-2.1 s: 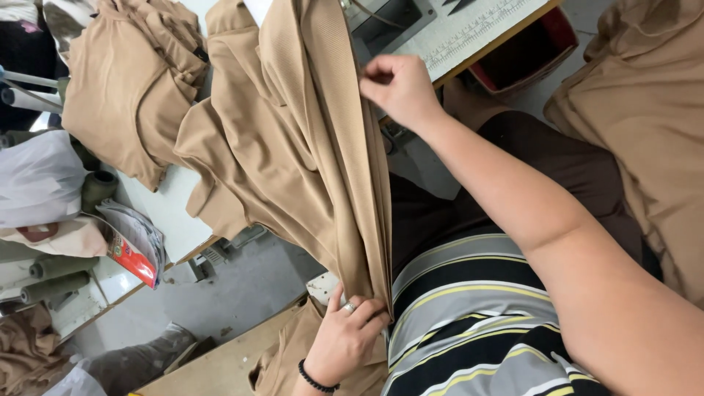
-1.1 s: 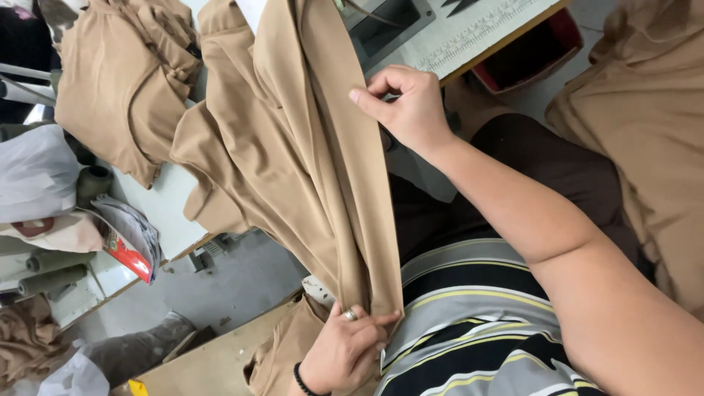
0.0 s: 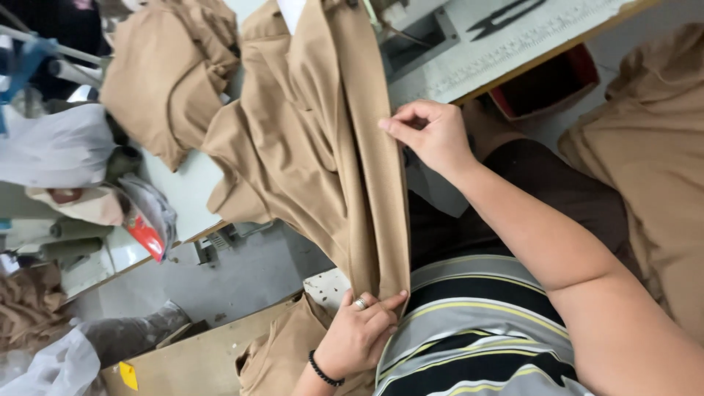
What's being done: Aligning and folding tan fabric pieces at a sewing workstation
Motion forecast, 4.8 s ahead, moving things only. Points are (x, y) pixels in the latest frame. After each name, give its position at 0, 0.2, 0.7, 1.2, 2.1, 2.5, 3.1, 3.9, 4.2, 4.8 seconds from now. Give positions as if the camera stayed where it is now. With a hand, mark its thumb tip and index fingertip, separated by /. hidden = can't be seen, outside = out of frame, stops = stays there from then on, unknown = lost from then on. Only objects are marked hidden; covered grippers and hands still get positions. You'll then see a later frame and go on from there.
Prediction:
tan ribbed garment: (317, 143) (316, 148) (316, 140) (309, 137) (287, 147) (286, 154) (285, 161) (311, 148) (312, 145) (326, 133)
left hand: (394, 323)/(389, 326) (392, 329)/(390, 331) (395, 321)/(394, 318) (407, 281)/(404, 276) (327, 320)/(325, 314) (305, 324)/(305, 320) (369, 309)/(366, 301) (406, 285)/(405, 281) (400, 292)/(399, 286) (408, 289)/(407, 287)
right hand: (382, 122)/(392, 127) (384, 117)/(399, 127) (384, 102)/(386, 92) (378, 67)/(386, 53) (386, 36)/(390, 17) (439, 12)/(442, 8) (433, 19)/(429, 17) (394, 102)/(406, 87) (399, 104)/(406, 98) (380, 86)/(377, 80)

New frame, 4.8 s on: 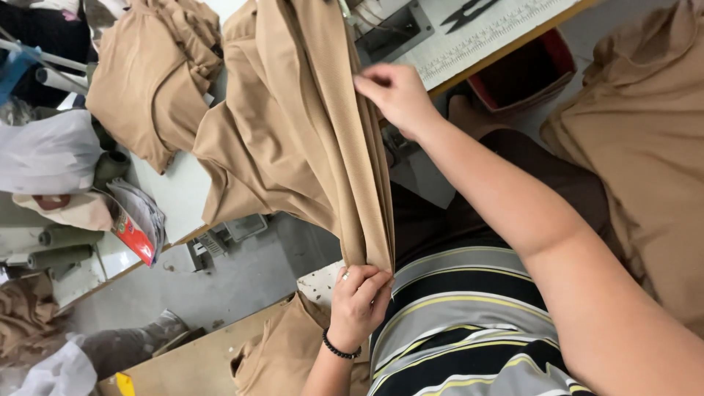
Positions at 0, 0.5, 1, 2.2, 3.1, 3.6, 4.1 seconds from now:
tan ribbed garment: (303, 126) (307, 117) (309, 120) (288, 74) (293, 76) (292, 77) (291, 68)
left hand: (389, 277)/(388, 275) (395, 277)/(395, 272) (402, 273)/(402, 266) (383, 205)/(380, 198) (383, 178)/(378, 177) (391, 173)/(382, 180) (378, 128)/(372, 129)
right hand: (354, 79)/(353, 74) (356, 65)/(353, 68) (378, 114)/(390, 111) (348, 36)/(371, 31) (347, 20)/(361, 18) (344, 24)/(367, 10) (348, 36)/(365, 28)

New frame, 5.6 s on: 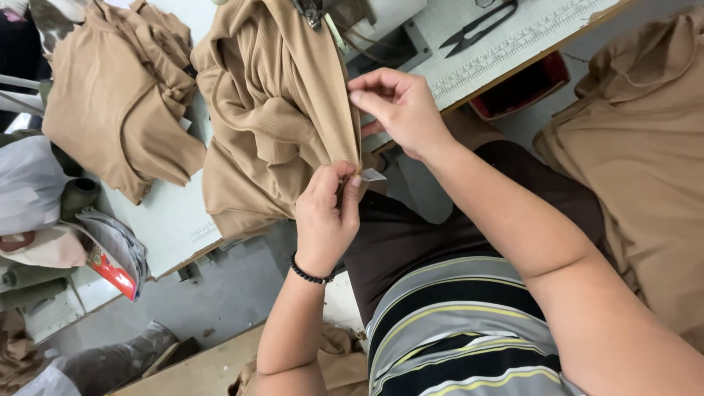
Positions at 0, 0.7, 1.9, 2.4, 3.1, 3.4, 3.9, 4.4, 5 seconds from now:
left hand: (354, 177)/(352, 177) (360, 176)/(361, 171) (378, 183)/(367, 188) (369, 187)/(368, 184) (367, 190)/(369, 190) (371, 189)/(373, 186) (374, 186)/(373, 184) (366, 169)/(363, 162) (364, 126)/(357, 114)
right hand: (350, 98)/(348, 92) (349, 89)/(341, 76) (342, 73)/(344, 78) (358, 123)/(364, 126) (338, 58)/(352, 44) (345, 72)/(359, 58) (365, 142)/(384, 125) (348, 97)/(362, 81) (330, 54)/(361, 33)

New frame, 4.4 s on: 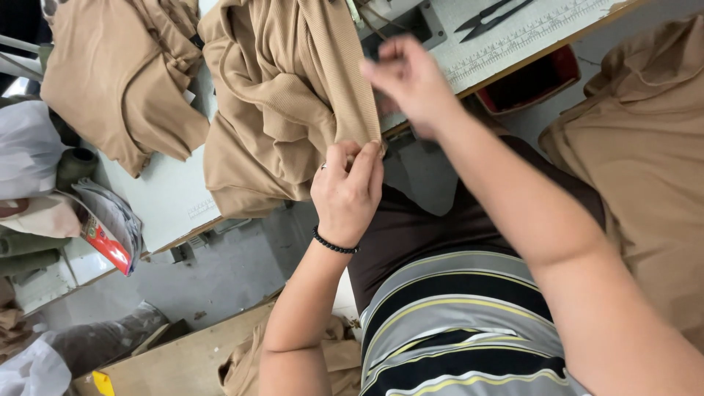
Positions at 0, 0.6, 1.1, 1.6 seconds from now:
tan ribbed garment: (286, 97) (280, 80) (273, 76) (259, 88)
left hand: (375, 149)/(373, 141) (376, 104)/(369, 92) (358, 82)/(357, 92) (340, 83)/(352, 95)
right hand: (360, 74)/(375, 59) (346, 28)/(379, 7) (345, 40)/(375, 21) (342, 33)/(376, 5)

